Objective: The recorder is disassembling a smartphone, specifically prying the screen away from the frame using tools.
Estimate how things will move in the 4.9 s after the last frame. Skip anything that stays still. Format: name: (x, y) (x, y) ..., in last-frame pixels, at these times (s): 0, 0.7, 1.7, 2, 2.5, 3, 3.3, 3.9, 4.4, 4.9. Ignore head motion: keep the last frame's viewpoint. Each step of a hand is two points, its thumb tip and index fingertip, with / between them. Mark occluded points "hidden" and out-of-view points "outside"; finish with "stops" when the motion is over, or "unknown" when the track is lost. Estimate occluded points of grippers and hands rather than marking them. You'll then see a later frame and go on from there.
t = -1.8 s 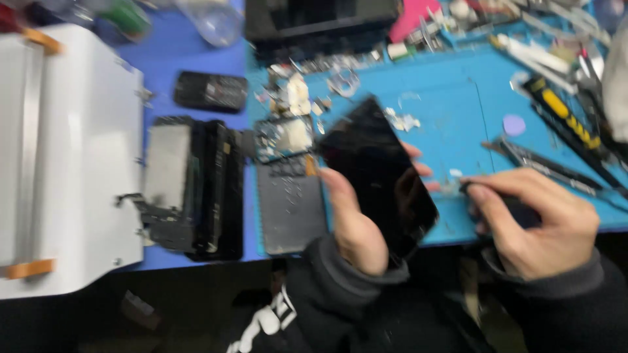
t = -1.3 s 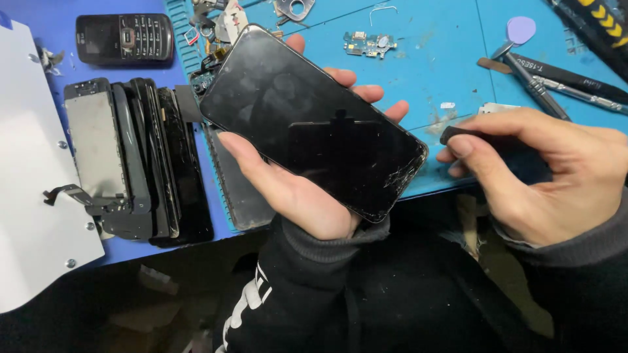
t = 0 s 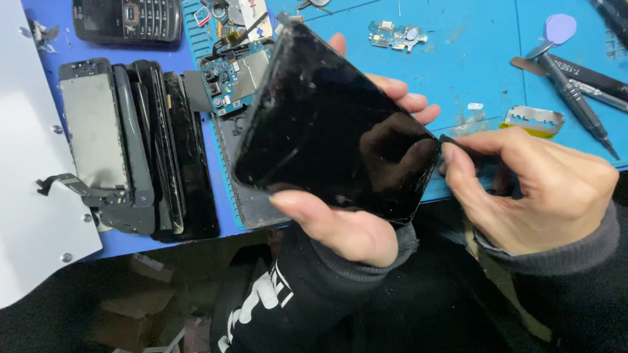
black smartphone with cracked screen: (334, 127) (327, 128) (360, 120) (371, 120) (379, 139) (386, 152) (388, 152) (392, 157) (390, 143) (392, 141)
thin dark plastic pry strip: (486, 167) (498, 168) (513, 173) (515, 179) (502, 175) (503, 140) (503, 132) (497, 143) (505, 141) (509, 138)
left hand: (266, 209)/(335, 78) (237, 182)/(326, 68) (272, 128)/(378, 70) (285, 109)/(416, 99) (299, 102)/(429, 117) (298, 97)/(436, 123) (306, 100)/(442, 122) (305, 93)/(370, 11) (297, 79)/(377, 8) (307, 88)/(379, 19)
right hand: (447, 147)/(467, 141) (452, 147)/(460, 144) (476, 160)/(469, 133) (465, 170)/(464, 159) (454, 166)/(458, 158) (456, 141)/(449, 135) (451, 133)/(444, 120) (454, 155)/(447, 140) (454, 141)/(448, 134) (457, 128)/(452, 118)

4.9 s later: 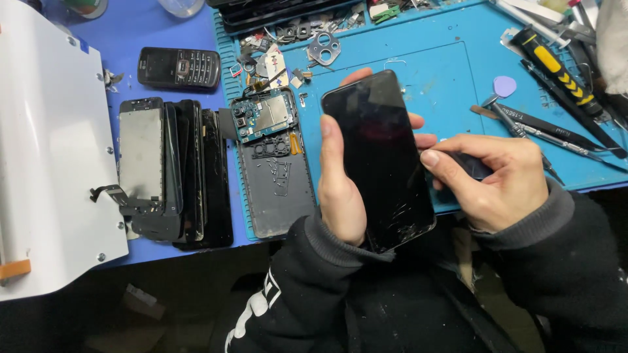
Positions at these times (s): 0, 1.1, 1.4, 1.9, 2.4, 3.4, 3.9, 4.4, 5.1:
black smartphone with cracked screen: (379, 160) (383, 166) (383, 165) (382, 162) (384, 166) (382, 163) (385, 164) (383, 174) (383, 180)
thin dark plastic pry strip: (469, 165) (473, 156) (473, 154) (473, 154) (469, 157) (461, 148) (462, 135) (465, 132) (462, 141)
left hand: (317, 117)/(366, 78) (321, 114)/(377, 84) (323, 112)/(380, 91) (319, 110)/(376, 88) (327, 113)/(381, 89) (321, 113)/(373, 83) (324, 110)/(375, 77) (316, 112)/(368, 61) (319, 109)/(378, 77)
right hand: (430, 158)/(426, 152) (433, 155)/(429, 156) (434, 158)/(432, 157) (434, 157)/(430, 148) (429, 165)/(430, 152) (424, 134)/(425, 132) (425, 117)/(423, 122) (429, 137)/(424, 138) (424, 148)/(418, 146)

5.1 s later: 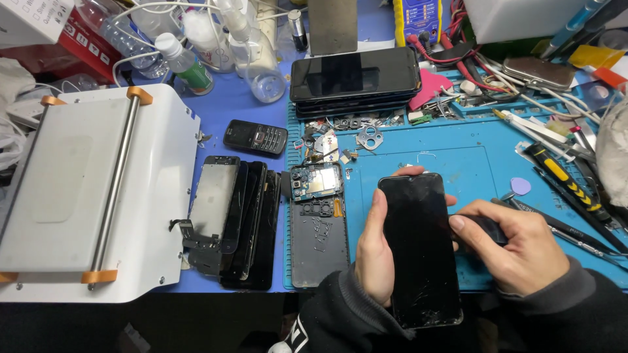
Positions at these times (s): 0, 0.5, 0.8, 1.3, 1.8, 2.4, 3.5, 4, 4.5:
black smartphone with cracked screen: (421, 250) (423, 245) (424, 237) (424, 242) (424, 241) (423, 241) (428, 236) (424, 234) (421, 230)
thin dark plastic pry strip: (489, 227) (484, 220) (484, 210) (481, 202) (489, 200) (491, 228) (496, 252) (507, 250) (504, 243)
razor blade with yellow tape: hidden hidden hidden hidden hidden hidden (501, 236) (524, 240) (511, 222)
right hand: (455, 229)/(449, 227) (453, 210)/(450, 212) (450, 199)/(447, 205) (450, 192)/(449, 199) (464, 200)/(453, 202) (459, 224)/(458, 223) (502, 251)/(503, 233) (535, 234)/(547, 213) (528, 231)/(531, 220)

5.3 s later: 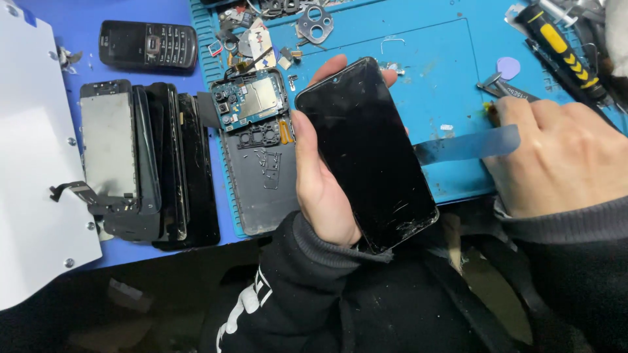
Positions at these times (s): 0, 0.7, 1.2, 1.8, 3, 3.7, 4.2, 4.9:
black smartphone with cracked screen: (368, 155) (371, 151) (381, 139) (382, 127) (389, 137) (389, 139) (389, 140) (379, 145)
thin dark plastic pry strip: (468, 146) (472, 144) (450, 142) (447, 129) (453, 141) (448, 143) (445, 139) (446, 135)
razor blade with yellow tape: (491, 110) (572, 72) (428, 81) (426, 87) (427, 85) (429, 80) (427, 66) (433, 71)
left hand: (289, 112)/(343, 80) (299, 112)/(353, 82) (304, 94)/(365, 63) (312, 91)/(369, 69) (326, 101)/(378, 69) (325, 102)/(380, 67) (324, 103)/(378, 73) (306, 104)/(365, 67)
right hand: (501, 141)/(514, 129) (513, 117)/(519, 106) (428, 81)/(435, 82) (428, 84)/(436, 86) (427, 83)/(431, 79) (425, 78)/(431, 74) (423, 64)/(427, 65) (432, 70)/(439, 67)

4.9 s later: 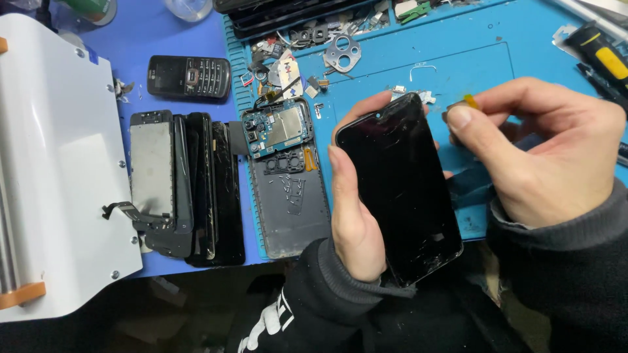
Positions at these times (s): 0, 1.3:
razor blade with yellow tape: (459, 111) (444, 111)
right hand: (458, 111)/(466, 106) (438, 116)/(445, 112)

